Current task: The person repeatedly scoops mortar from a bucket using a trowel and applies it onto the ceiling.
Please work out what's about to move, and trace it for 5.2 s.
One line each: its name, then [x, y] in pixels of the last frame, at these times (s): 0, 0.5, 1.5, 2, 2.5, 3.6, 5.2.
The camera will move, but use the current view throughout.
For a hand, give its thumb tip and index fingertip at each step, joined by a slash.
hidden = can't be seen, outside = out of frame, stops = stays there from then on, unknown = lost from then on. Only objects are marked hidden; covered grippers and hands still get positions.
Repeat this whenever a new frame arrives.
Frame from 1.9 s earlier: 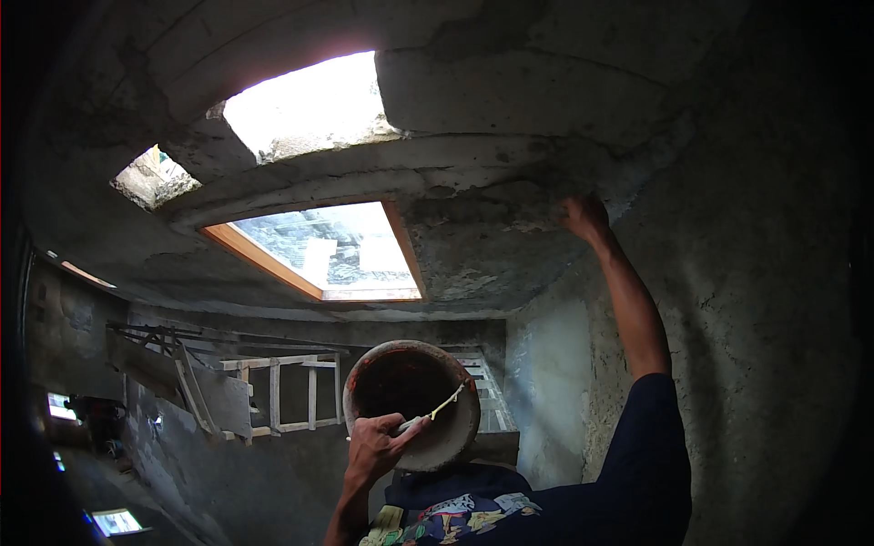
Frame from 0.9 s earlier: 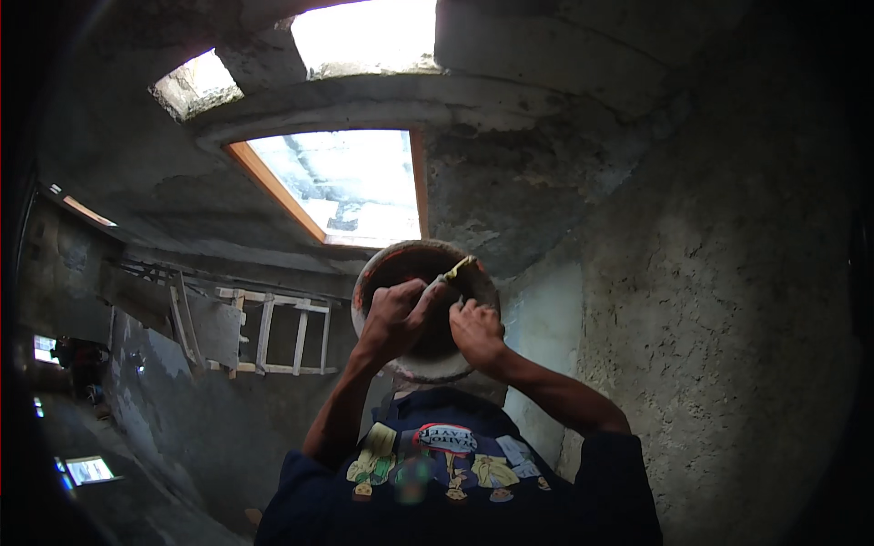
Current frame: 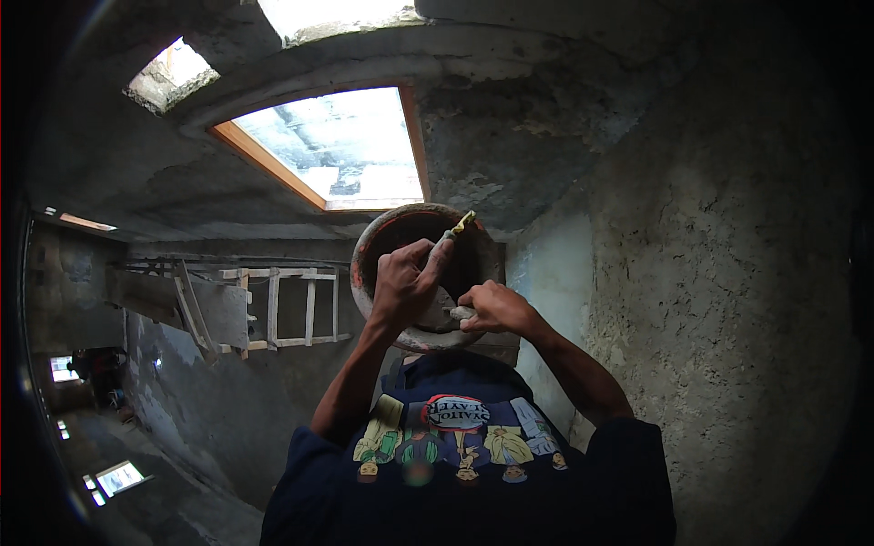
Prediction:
round mortar-stained bucket: [425, 277] [422, 263] [403, 268] [404, 273] [407, 263] [417, 265] [418, 271]
metal masonry trowel: [440, 311] [483, 282] [548, 147] [523, 122] [552, 116] [547, 120] [570, 123]
left hand: [445, 243]/[428, 268] [424, 237]/[411, 259] [406, 279]/[385, 305] [406, 283]/[387, 311] [408, 277]/[387, 306] [419, 278]/[398, 306] [421, 282]/[399, 309]
right hand: [466, 327]/[467, 307] [538, 309]/[538, 293] [569, 158]/[575, 149] [557, 146]/[552, 137] [581, 137]/[574, 122] [577, 144]/[571, 129] [589, 146]/[585, 131]

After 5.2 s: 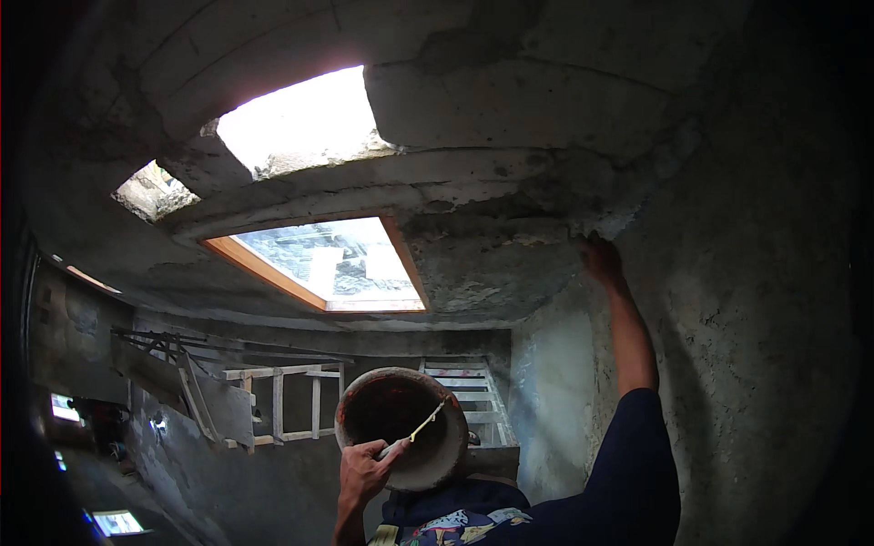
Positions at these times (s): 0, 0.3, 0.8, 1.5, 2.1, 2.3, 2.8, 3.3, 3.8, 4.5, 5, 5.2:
round mortar-stained bucket: [402, 429] [400, 431] [400, 443] [403, 447] [398, 449] [397, 446] [404, 426] [374, 417] [349, 436] [365, 432] stops
metal masonry trowel: [560, 231] [576, 228] [561, 378] [443, 408] [422, 426] [413, 431] [451, 427] [518, 412] [475, 259] [457, 224] [471, 205] [478, 231]
left hand: [403, 443]/[386, 462] [406, 440]/[386, 459] [408, 433]/[389, 449] [410, 414]/[407, 429] [410, 415]/[407, 429] [409, 411]/[400, 427] [403, 399]/[395, 413] [374, 422]/[360, 435] [353, 456]/[334, 471] [367, 455]/[354, 469] stops
right hand: [581, 254]/[576, 237] [602, 259]/[603, 240] [602, 427]/[611, 399] [454, 413]/[458, 406] [437, 430]/[440, 427] [439, 450]/[440, 429] [508, 451]/[508, 425] [565, 415]/[561, 404] [491, 266]/[501, 267] [489, 230]/[487, 219] [509, 226]/[501, 206] [502, 258]/[498, 241]

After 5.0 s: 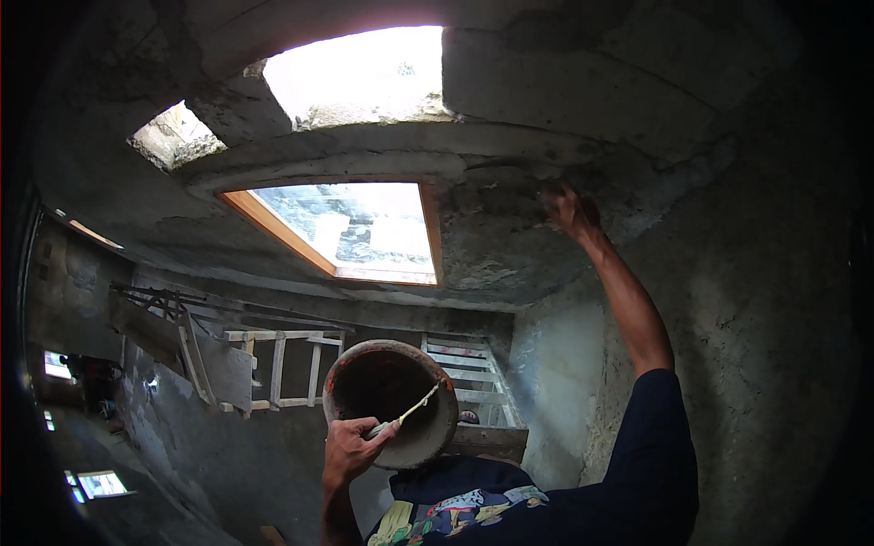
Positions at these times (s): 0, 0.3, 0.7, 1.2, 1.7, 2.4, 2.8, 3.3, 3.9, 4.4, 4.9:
round mortar-stained bucket: [391, 404] [395, 407] [395, 403] [399, 406] [419, 417] [439, 436] [435, 437] [430, 422] [409, 407] [389, 404] [379, 421]
metal masonry trowel: [516, 183] [517, 210] [517, 193] [558, 216] [523, 403] [448, 416] [439, 427] [439, 429] [540, 348] [518, 377] [495, 252]
left hand: [398, 424]/[382, 438] [400, 425]/[382, 439] [401, 423]/[386, 438] [404, 415]/[387, 429] [418, 403]/[406, 414] [447, 406]/[433, 418] [454, 407]/[432, 420] [438, 393]/[423, 406] [421, 394]/[402, 415] [399, 426]/[377, 435] [388, 441]/[369, 455]
right hand: [551, 209]/[546, 188] [538, 240]/[534, 222] [553, 202]/[550, 190] [590, 261]/[594, 236] [581, 440]/[581, 411] [465, 425]/[469, 421] [461, 442]/[465, 422] [494, 440]/[485, 418] [580, 382]/[580, 364] [561, 381]/[555, 374] [517, 257]/[523, 255]

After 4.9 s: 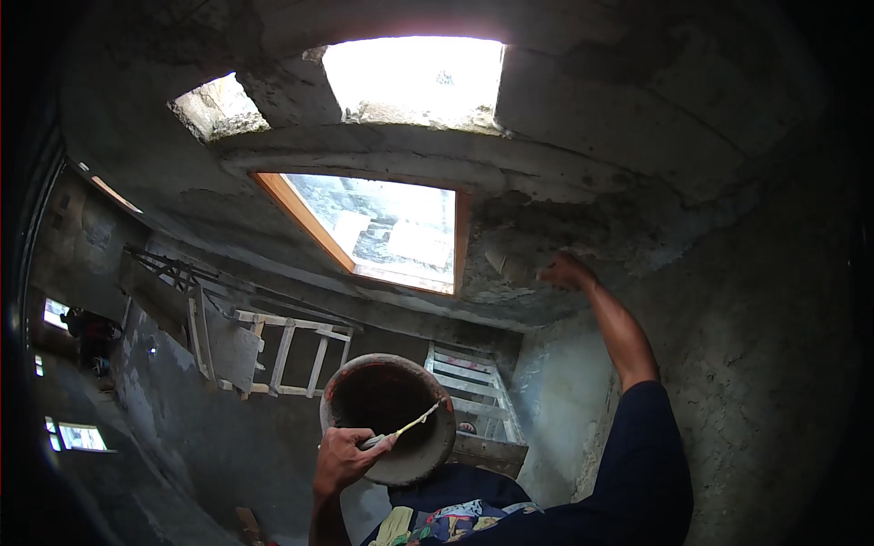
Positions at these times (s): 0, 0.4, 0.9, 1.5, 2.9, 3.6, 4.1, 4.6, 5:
round mortar-stained bucket: [388, 419] [393, 414] [399, 406] [404, 415] [411, 415] [437, 424] [449, 435] [448, 439] [442, 430]
metal masonry trowel: [518, 269] [508, 253] [516, 228] [539, 224] [567, 223] [520, 434] [479, 415] [453, 434] [441, 438]
left hand: [394, 440]/[371, 452] [398, 436]/[375, 452] [405, 433]/[386, 446] [410, 435]/[386, 450] [420, 426]/[399, 439] [438, 400]/[427, 417] [458, 408]/[439, 424] [468, 414]/[444, 429] [451, 398]/[437, 417]
right hand: [538, 277]/[544, 276] [527, 267]/[533, 253] [546, 243]/[548, 236] [569, 252]/[566, 234] [594, 264]/[600, 242] [560, 482]/[567, 457] [489, 425]/[494, 423] [458, 454]/[464, 444] [481, 462]/[478, 436]

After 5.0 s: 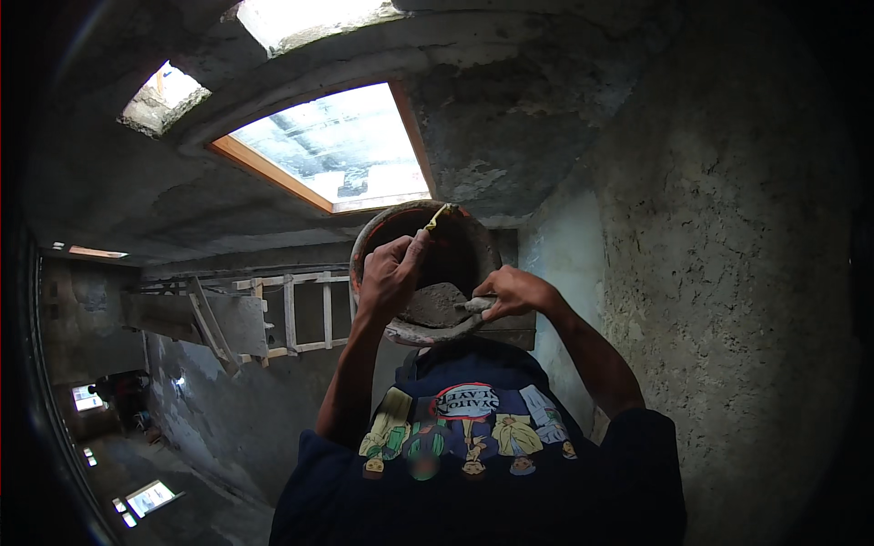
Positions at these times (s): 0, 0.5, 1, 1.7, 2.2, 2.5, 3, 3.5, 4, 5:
round mortar-stained bucket: [425, 273] [424, 270] [399, 249] [383, 277] [387, 264] [388, 266] [394, 274] [393, 262] stops
metal masonry trowel: [440, 304] [473, 268] [528, 229] [490, 135] [463, 102] [468, 87] [492, 93] [480, 92] [494, 75] [492, 80]
left hand: [421, 233]/[417, 263] [417, 233]/[413, 266] [400, 244]/[387, 279] [375, 277]/[366, 311] [385, 272]/[377, 307] [387, 273]/[378, 307] [391, 278]/[383, 307] [396, 272]/[388, 304] [400, 272]/[389, 303] [405, 274]/[396, 303]
right hand: [486, 318]/[475, 294] [540, 292]/[534, 271] [577, 238]/[570, 228] [510, 147]/[510, 140] [502, 107]/[498, 103] [509, 94]/[497, 85] [527, 109]/[518, 93] [519, 108]/[508, 92] [532, 93]/[521, 72] [532, 97]/[521, 76]

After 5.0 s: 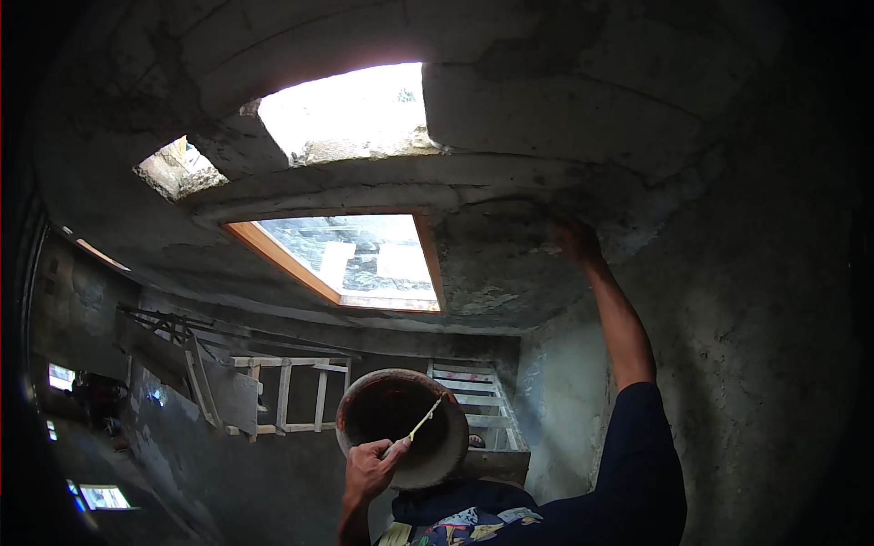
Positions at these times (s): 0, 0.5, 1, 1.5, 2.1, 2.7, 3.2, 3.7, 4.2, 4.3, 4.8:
round mortar-stained bucket: [402, 429] [410, 439] [423, 440] [434, 453] [429, 451] [421, 435] [392, 427] [372, 441] [392, 437] stops
metal masonry trowel: [520, 220] [565, 274] [485, 442] [455, 434] [421, 448] [478, 433] [534, 429] [528, 283] [526, 213] [522, 204] [557, 182]
left hand: [407, 440]/[394, 460] [412, 437]/[402, 452] [417, 421]/[413, 437] [416, 426]/[419, 447] [408, 421]/[409, 451] [394, 401]/[395, 429] [391, 426]/[372, 445] [363, 438]/[350, 462] [382, 440]/[368, 461] [383, 438]/[369, 460] [390, 435]/[377, 453]
right hand: [558, 242]/[551, 218] [582, 327]/[592, 301] [547, 474]/[543, 450] [471, 444]/[475, 442] [455, 476]/[453, 454] [538, 463]/[536, 438] [585, 424]/[579, 413] [550, 299]/[552, 282] [558, 223]/[552, 211] [556, 217]/[552, 202] [596, 225]/[598, 198]

